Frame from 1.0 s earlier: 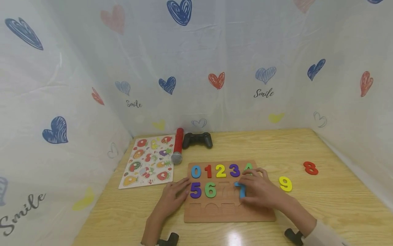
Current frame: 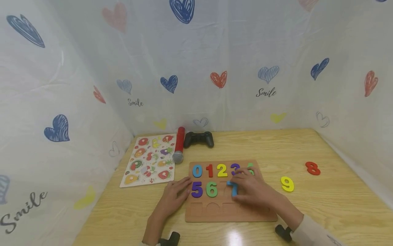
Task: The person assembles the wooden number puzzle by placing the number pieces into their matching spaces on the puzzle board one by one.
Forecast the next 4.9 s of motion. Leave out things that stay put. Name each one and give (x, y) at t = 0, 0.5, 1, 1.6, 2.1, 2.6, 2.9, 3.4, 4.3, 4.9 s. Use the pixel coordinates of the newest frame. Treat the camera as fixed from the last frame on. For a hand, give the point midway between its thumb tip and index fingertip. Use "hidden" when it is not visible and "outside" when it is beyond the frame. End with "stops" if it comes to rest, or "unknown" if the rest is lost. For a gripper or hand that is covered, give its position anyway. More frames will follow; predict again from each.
blue number 7 piece: (234, 188) (230, 188) (227, 187) stops
right hand: (230, 192) (226, 191) (224, 191) (223, 191) (238, 191) (251, 187) (259, 185) (274, 182) (289, 176) (298, 173)

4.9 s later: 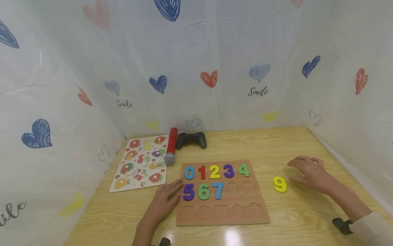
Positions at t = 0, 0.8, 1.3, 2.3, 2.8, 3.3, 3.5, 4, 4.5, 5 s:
red number 8 piece: hidden (305, 169) (306, 167) (304, 167) (301, 170) (297, 173) (294, 174) (287, 176) (281, 177) (274, 181)
right hand: (290, 174) (298, 172) (304, 171) (305, 171) (302, 175) (297, 178) (294, 179) (287, 181) (282, 184) (274, 186)

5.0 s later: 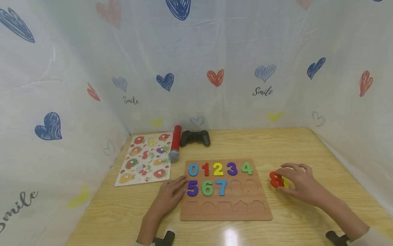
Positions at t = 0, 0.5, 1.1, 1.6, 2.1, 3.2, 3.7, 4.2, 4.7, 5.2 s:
red number 8 piece: (277, 180) (268, 183) (259, 185) (250, 187) (243, 187) (236, 187) stops
right hand: (277, 185) (268, 187) (258, 189) (249, 190) (242, 190) (236, 191) (252, 188) (267, 186) (278, 187) (281, 186)

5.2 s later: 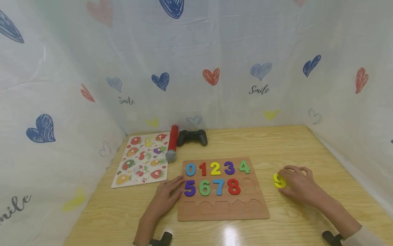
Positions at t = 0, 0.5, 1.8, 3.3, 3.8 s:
yellow number 9 piece: (279, 180) (278, 181) (266, 182) (254, 184) (250, 183)
right hand: (278, 185) (277, 186) (266, 188) (254, 188) (249, 188)

